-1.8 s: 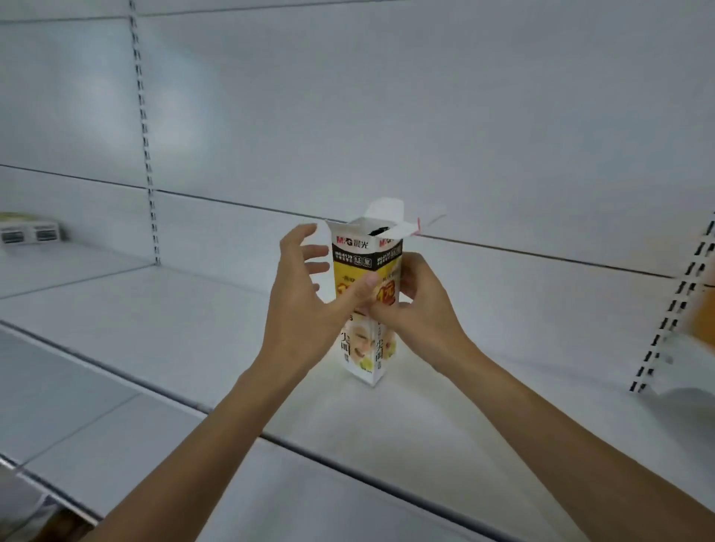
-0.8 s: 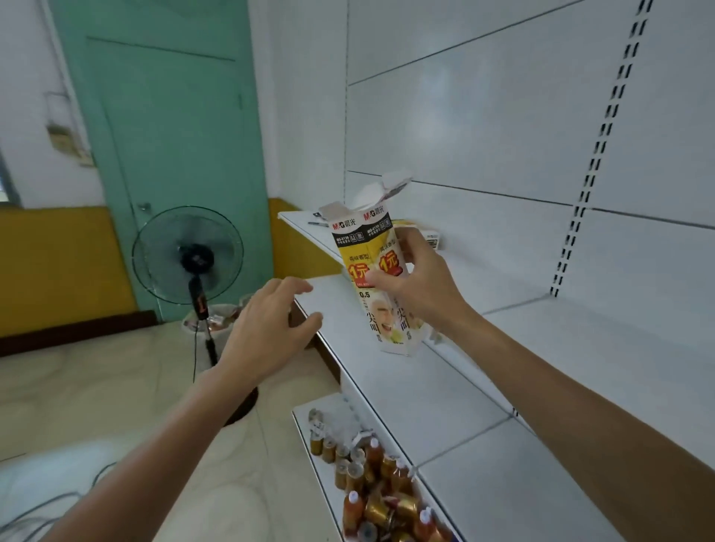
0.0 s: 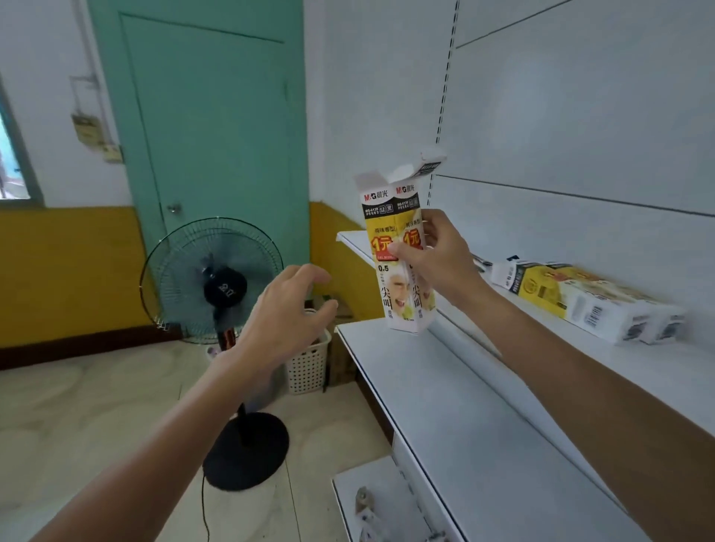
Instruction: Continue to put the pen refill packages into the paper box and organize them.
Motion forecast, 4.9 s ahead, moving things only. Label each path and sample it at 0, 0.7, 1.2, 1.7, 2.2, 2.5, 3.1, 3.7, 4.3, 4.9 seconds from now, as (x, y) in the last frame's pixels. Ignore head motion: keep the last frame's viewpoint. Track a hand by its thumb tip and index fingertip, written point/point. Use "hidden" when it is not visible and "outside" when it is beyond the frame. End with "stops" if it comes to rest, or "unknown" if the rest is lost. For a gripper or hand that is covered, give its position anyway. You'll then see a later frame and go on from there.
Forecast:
yellow and white refill box with red-edged flap: (400, 257) (448, 206) (419, 187) (412, 191) (401, 188) (399, 189) (397, 187) (397, 190) stops
pair of pen refill packets: hidden (432, 267) (432, 267) (431, 256) (437, 253) (442, 223) (454, 132) (423, 143) hidden hidden
pair of pen refill packets: hidden hidden (423, 240) (423, 240) (423, 240) (423, 240) (423, 240) (423, 240) (423, 240) (437, 249)
left hand: (336, 297)/(333, 271) (413, 219)/(415, 207) (422, 199)/(416, 170) (418, 206)/(415, 173) (409, 201)/(406, 167) (404, 195)/(409, 173) (405, 192)/(405, 168) (404, 197)/(399, 172) stops
right hand: (386, 240)/(404, 217) (448, 204)/(453, 182) (423, 205)/(422, 194) (425, 249)/(428, 246) (426, 249)/(429, 235) (438, 214)/(426, 215) (443, 130)/(443, 141) (409, 151)/(412, 151) (428, 207)/(431, 207) (440, 251)/(447, 253)

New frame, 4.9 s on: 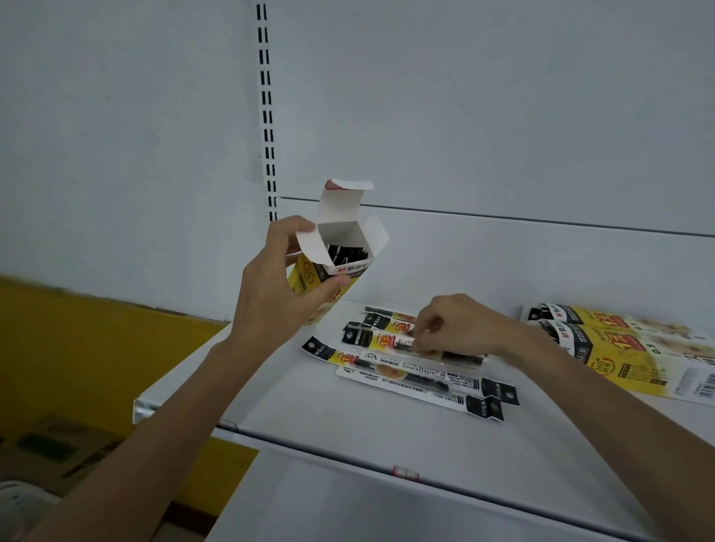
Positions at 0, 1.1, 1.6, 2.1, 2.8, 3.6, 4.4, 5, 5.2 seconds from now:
pair of pen refill packets: (408, 346) (437, 255) (391, 165) hidden hidden hidden hidden hidden hidden
pair of pen refill packets: (389, 320) (389, 320) (389, 320) (389, 320) (463, 321) (451, 292) (457, 156) (437, 160) (428, 158)
left hand: (354, 278)/(315, 228) (339, 276)/(302, 224) (345, 271)/(310, 222) (333, 289)/(303, 221) (332, 291)/(304, 225) (333, 294)/(303, 225) (332, 298)/(307, 230) (329, 297)/(298, 221) (333, 301)/(305, 228)
right hand: (412, 346)/(415, 342) (437, 278)/(431, 271) (364, 204)/(365, 188) (408, 307)/(404, 295) (450, 313)/(449, 313) (459, 271)/(451, 284) (476, 95)/(435, 148) (423, 157)/(413, 156) (407, 156)/(404, 158)

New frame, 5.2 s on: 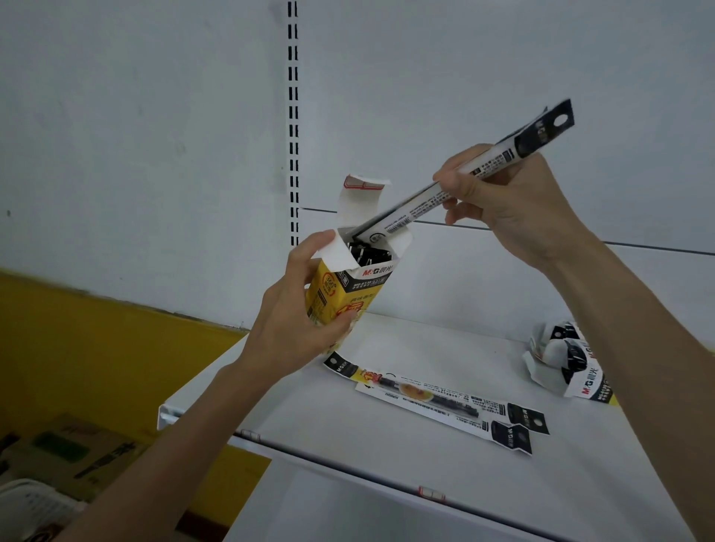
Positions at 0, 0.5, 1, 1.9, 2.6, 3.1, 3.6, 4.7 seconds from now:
yellow and white refill box with red-edged flap: (345, 293) (345, 293) (347, 291) (364, 289) (374, 294) (368, 292) (356, 301) (352, 304)
pair of pen refill packets: (464, 177) (415, 188) (381, 228) stops
pair of pen refill packets: (419, 391) (419, 391) (419, 391) (461, 377) (492, 365) (526, 269) (530, 152) (407, 191)
left hand: (357, 313)/(335, 241) (360, 315)/(342, 248) (360, 313)/(340, 246) (378, 312)/(356, 246) (388, 315)/(368, 245) (379, 317)/(358, 248) (370, 325)/(351, 246) (368, 324)/(346, 244)
right hand: (443, 174)/(438, 176) (375, 206)/(386, 197) (401, 228)/(403, 227) (468, 376)/(442, 345) (480, 364)/(454, 363) (484, 269)/(473, 292) (470, 182)/(479, 160) (388, 219)/(396, 203)

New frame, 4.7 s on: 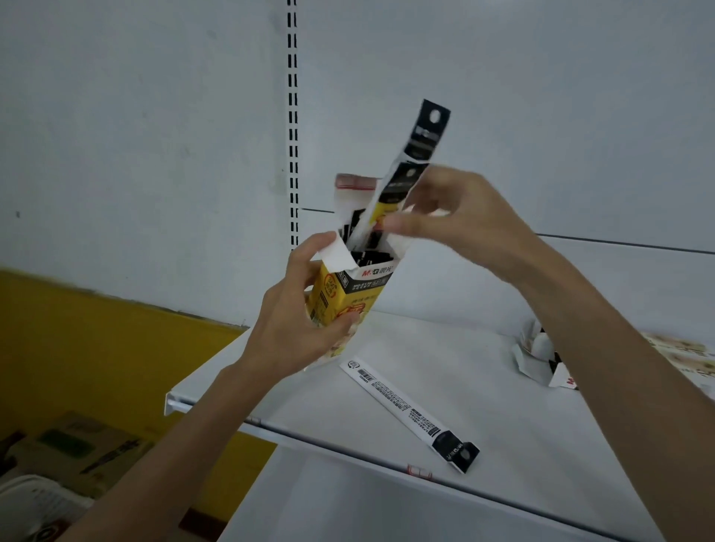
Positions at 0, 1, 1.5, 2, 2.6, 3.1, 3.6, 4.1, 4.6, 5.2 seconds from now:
yellow and white refill box with red-edged flap: (346, 296) (340, 294) (344, 296) (360, 309) (368, 318) (364, 315) stops
single pen refill packet: (409, 411) (409, 411) (429, 347) (523, 108) (443, 145) (377, 224) hidden hidden hidden hidden
left hand: (361, 315)/(340, 240) (356, 309)/(329, 239) (359, 308)/(333, 237) (373, 302)/(334, 217) (383, 311)/(345, 216) (378, 309)/(321, 210) (380, 312)/(339, 227) (372, 309)/(339, 232) (375, 309)/(345, 237) (374, 306)/(347, 234)
right hand: (377, 216)/(385, 202) (398, 299)/(405, 294) (441, 340)/(406, 338) (492, 117)/(477, 120) (419, 170)/(411, 181) (378, 231)/(368, 225) (359, 235)/(350, 243) (376, 188)/(360, 225) (363, 246)/(382, 239) (362, 263)/(364, 261)

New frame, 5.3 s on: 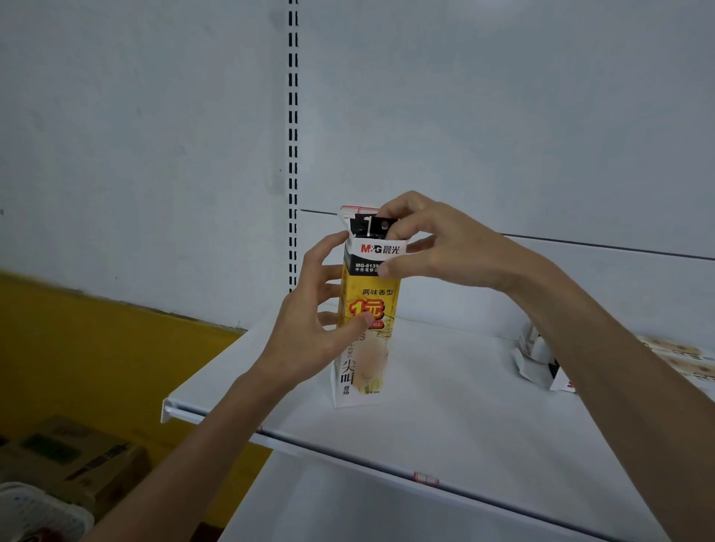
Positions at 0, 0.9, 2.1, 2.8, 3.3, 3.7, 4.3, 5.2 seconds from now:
yellow and white refill box with red-edged flap: (366, 318) (365, 321) (540, 353) (686, 389) (691, 394) (704, 397) outside outside
yellow and white refill box: (559, 375) (559, 375) (559, 375) (559, 375) (559, 375) (559, 375) (559, 375) (710, 376)
left hand: (381, 311)/(354, 237) (382, 314)/(353, 235) (515, 343)/(502, 246) (603, 351)/(594, 262) (614, 355)/(606, 262) (616, 357)/(602, 235) (604, 414)/(563, 377) (679, 414)/(593, 352)
right hand: (371, 266)/(371, 260) (370, 204)/(361, 230) (545, 250)/(530, 255) (640, 246)/(644, 216) (643, 250)/(628, 247) (620, 282)/(613, 265) outside outside/(702, 364)

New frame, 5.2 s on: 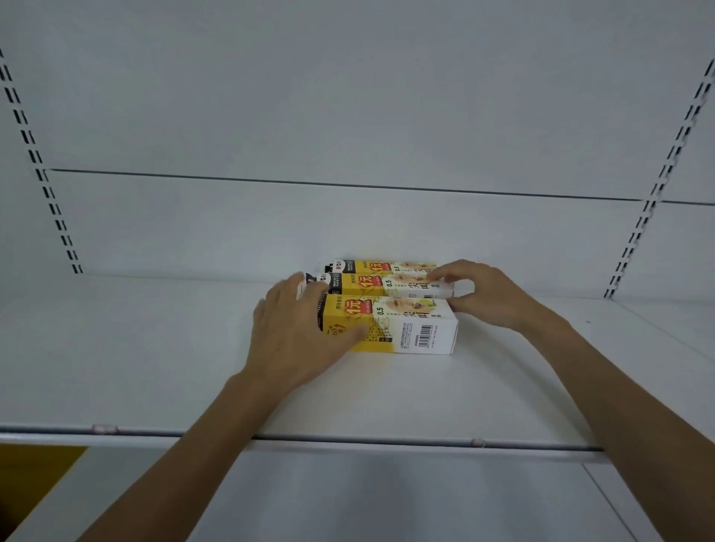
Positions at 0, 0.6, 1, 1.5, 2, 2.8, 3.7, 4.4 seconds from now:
yellow and white refill box: (385, 286) (392, 268) (331, 222) (346, 303) (348, 303) (345, 303) (344, 302) (341, 328)
left hand: (371, 322)/(331, 283) (340, 338)/(333, 305) (374, 243)/(291, 196) (363, 344)/(344, 280) (355, 367)/(347, 294) (354, 300)/(328, 187) (358, 333)/(335, 256) (281, 276)/(247, 298)
right hand: (440, 307)/(424, 280) (430, 294)/(441, 254) (340, 313)/(380, 260) (352, 249)/(344, 190) (338, 256)/(346, 225) (379, 199)/(387, 183) (349, 230)/(344, 200) (403, 353)/(406, 313)

